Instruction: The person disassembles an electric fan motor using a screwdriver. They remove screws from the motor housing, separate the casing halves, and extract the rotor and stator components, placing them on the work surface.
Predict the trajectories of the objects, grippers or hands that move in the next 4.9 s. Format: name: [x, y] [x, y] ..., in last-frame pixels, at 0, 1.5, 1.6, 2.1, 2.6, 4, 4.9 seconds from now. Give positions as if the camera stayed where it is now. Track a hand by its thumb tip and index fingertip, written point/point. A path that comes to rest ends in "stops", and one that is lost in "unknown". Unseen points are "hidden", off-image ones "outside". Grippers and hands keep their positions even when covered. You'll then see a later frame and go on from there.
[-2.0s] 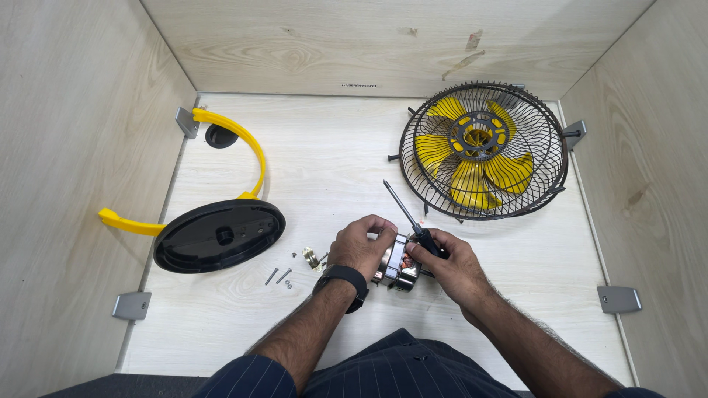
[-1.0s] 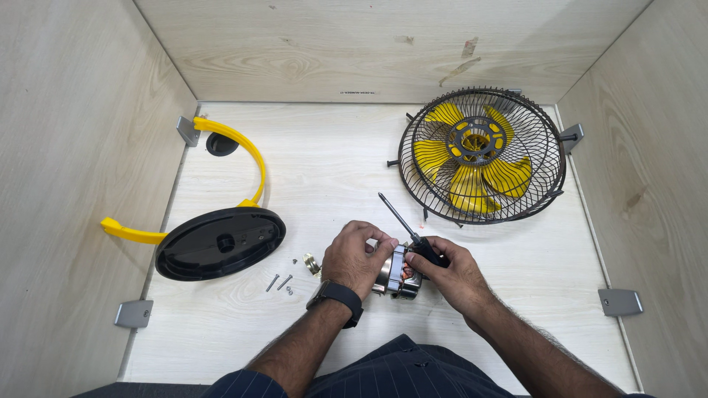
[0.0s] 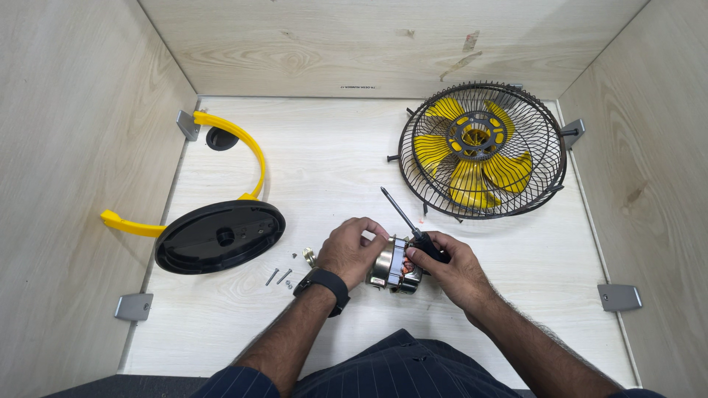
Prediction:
black-handled screwdriver: [415, 230] [408, 230] [407, 229] [433, 220] [396, 211] [402, 230] [430, 234]
long silver screw: hidden hidden hidden [419, 239] [383, 232] [266, 279] [270, 279]
left hand: [386, 237]/[382, 242] [390, 263]/[373, 232] [393, 263]/[379, 236] [393, 255]/[383, 230] [373, 239]/[377, 232] [279, 278]/[273, 273] [396, 308]/[406, 240]
right hand: [412, 251]/[414, 252] [409, 247]/[410, 255] [409, 247]/[411, 256] [432, 238]/[432, 251] [395, 235]/[400, 243] [390, 266]/[413, 254] [407, 260]/[431, 270]

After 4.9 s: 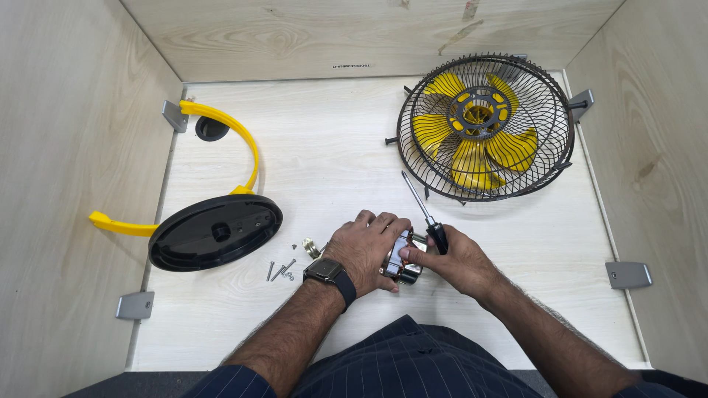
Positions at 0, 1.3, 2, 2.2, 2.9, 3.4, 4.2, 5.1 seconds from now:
black-handled screwdriver: [429, 220] [431, 232] [445, 233] [451, 233] [458, 235] [456, 237] [449, 230] [455, 223]
brass-toned rear motor casing half: [388, 253] [381, 259] [368, 251] [363, 247] [363, 228] [358, 220] stops
silver front motor casing half: [413, 262] [418, 266] [432, 265] [438, 268] [445, 268] [440, 267] [433, 269] [439, 267]
copper-wound stator: [398, 255] [402, 260] [412, 263] [417, 265] [425, 264] [419, 261] [412, 265] [412, 265]
left hand: [395, 296]/[404, 227] [394, 303]/[399, 228] [379, 288]/[369, 220] [378, 263]/[355, 207] [367, 250]/[346, 204] [375, 274]/[388, 213] [413, 299]/[415, 238] [418, 299]/[421, 233]
right hand: [406, 247]/[430, 256] [410, 257]/[430, 269] [423, 259]/[443, 268] [430, 258]/[449, 267] [438, 259]/[456, 272] [436, 258]/[452, 270] [424, 258]/[447, 267] [429, 259]/[444, 256]

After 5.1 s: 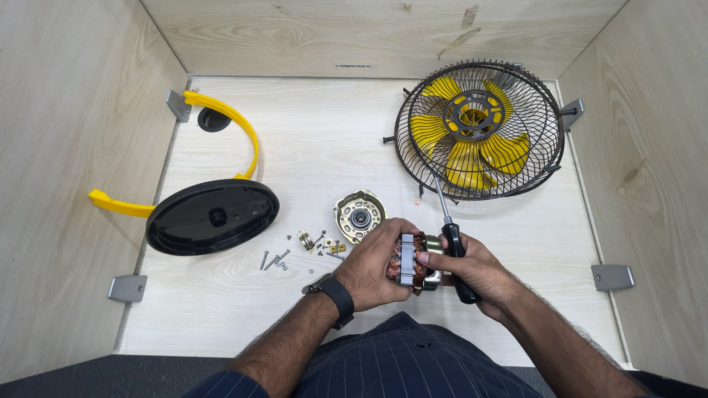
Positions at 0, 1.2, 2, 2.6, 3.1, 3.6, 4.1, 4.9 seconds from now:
black-handled screwdriver: [448, 220] [449, 211] [454, 206] [456, 205] [453, 206] [457, 204] [477, 202] [479, 228]
silver front motor casing half: [431, 263] [437, 257] [437, 251] [438, 249] [432, 248] [433, 246] [454, 241] [470, 256]
copper-wound stator: [406, 260] [401, 247] [397, 245] [395, 243] [389, 243] [384, 239] [367, 239] [356, 234]
steel rotor with shaft: hidden hidden hidden hidden [418, 250] [414, 247] [398, 247] [393, 229]
left hand: [411, 293]/[415, 229] [419, 283]/[408, 224] [412, 278]/[403, 219] [413, 273]/[404, 218] [421, 267]/[382, 207] [413, 261]/[387, 214] [396, 257]/[373, 217] [380, 239]/[357, 210]
right hand: [422, 254]/[437, 253] [433, 240]/[436, 248] [436, 243]/[442, 240] [436, 246]/[442, 234] [432, 237]/[434, 239] [435, 234]/[438, 238] [459, 226]/[455, 231] [464, 280]/[492, 246]

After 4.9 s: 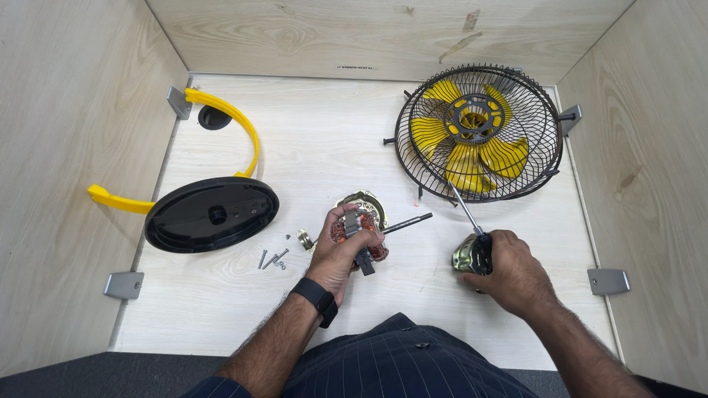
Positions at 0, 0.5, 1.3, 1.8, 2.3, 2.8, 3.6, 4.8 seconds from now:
black-handled screwdriver: [478, 229] [488, 234] [471, 208] [443, 218] [477, 210] [491, 199] [480, 209] [469, 218]
silver front motor casing half: [469, 255] [493, 246] [521, 249] stops
copper-wound stator: [356, 232] [362, 238] [378, 219] [397, 218] [367, 212] [368, 210] [379, 241] [401, 243]
steel rotor with shaft: [393, 228] [395, 233] [406, 230] [420, 229] [427, 214] [440, 195] [431, 209] [422, 223]
left hand: [380, 236]/[358, 208] [384, 240]/[365, 211] [407, 237]/[380, 192] [428, 235]/[397, 193] [383, 199]/[362, 181] [351, 192]/[366, 197] [385, 247]/[365, 237] [387, 231]/[380, 213]
right hand: [463, 280]/[491, 247] [470, 264]/[507, 241] [434, 224]/[427, 232] [426, 235]/[424, 253] [448, 224]/[447, 232] [463, 202]/[446, 224] [453, 216]/[440, 234] [447, 230]/[439, 245]

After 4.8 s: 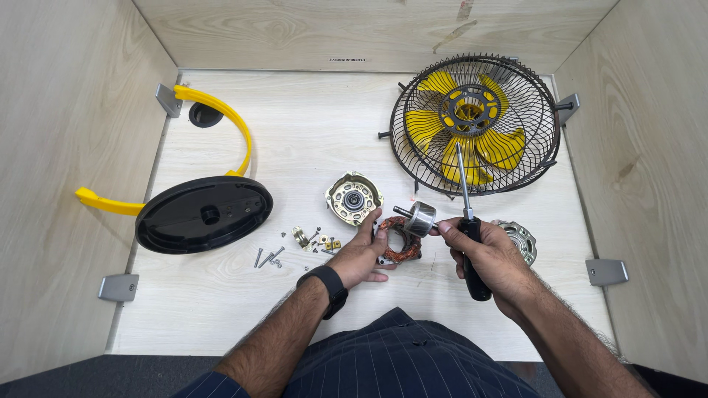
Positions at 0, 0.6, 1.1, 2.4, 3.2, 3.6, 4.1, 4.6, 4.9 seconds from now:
black-handled screwdriver: [468, 213] [460, 217] [459, 211] [449, 239] [421, 209] stops
steel rotor with shaft: [420, 219] [413, 224] [406, 217] [368, 206] [367, 207] [342, 239] [398, 171] [348, 220] [384, 182]
left hand: [384, 227]/[378, 208] [381, 224]/[379, 212] [395, 211]/[402, 210] [358, 196]/[365, 203] [279, 155]/[384, 145] [257, 153]/[355, 112] [277, 163]/[383, 144] [278, 174]/[374, 149] [291, 167]/[392, 156]
right hand: [445, 226]/[437, 241] [439, 229]/[433, 244] [434, 222]/[427, 235] [453, 278]/[466, 240] [397, 242]/[393, 242] [391, 256]/[392, 238] [428, 205]/[410, 228] [396, 250]/[407, 236] [429, 215]/[430, 233]

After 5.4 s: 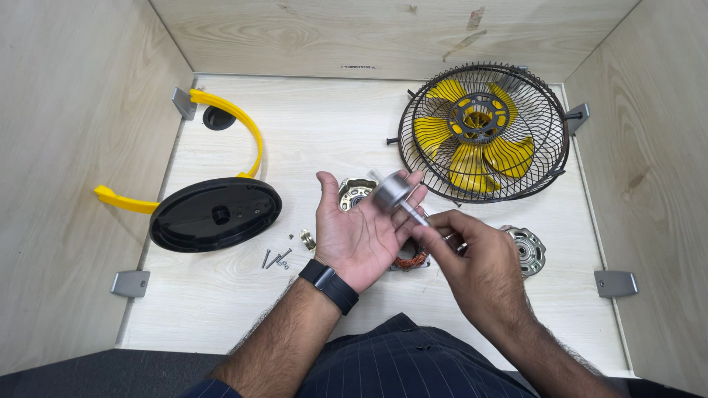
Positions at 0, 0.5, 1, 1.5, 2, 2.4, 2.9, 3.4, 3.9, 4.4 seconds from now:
steel rotor with shaft: [392, 192] [360, 210] [432, 167] [348, 235] [411, 178] [372, 201] [371, 192] [390, 214] [380, 228] [301, 239]
left hand: [311, 176]/[404, 173] [300, 176]/[398, 154] [311, 168]/[413, 171] [283, 169]/[387, 150] [303, 174]/[406, 176] [292, 184]/[386, 167] [321, 161]/[374, 156] [368, 201]/[381, 196] [362, 234]/[367, 223] [283, 249]/[288, 241]
right hand: [423, 236]/[428, 238] [406, 251]/[419, 239] [452, 206]/[433, 233] [390, 267]/[404, 251] [450, 205]/[437, 244] [409, 245]/[416, 229] [424, 230]/[426, 235] [453, 215]/[440, 241] [441, 218]/[430, 240] [413, 239]/[408, 242]

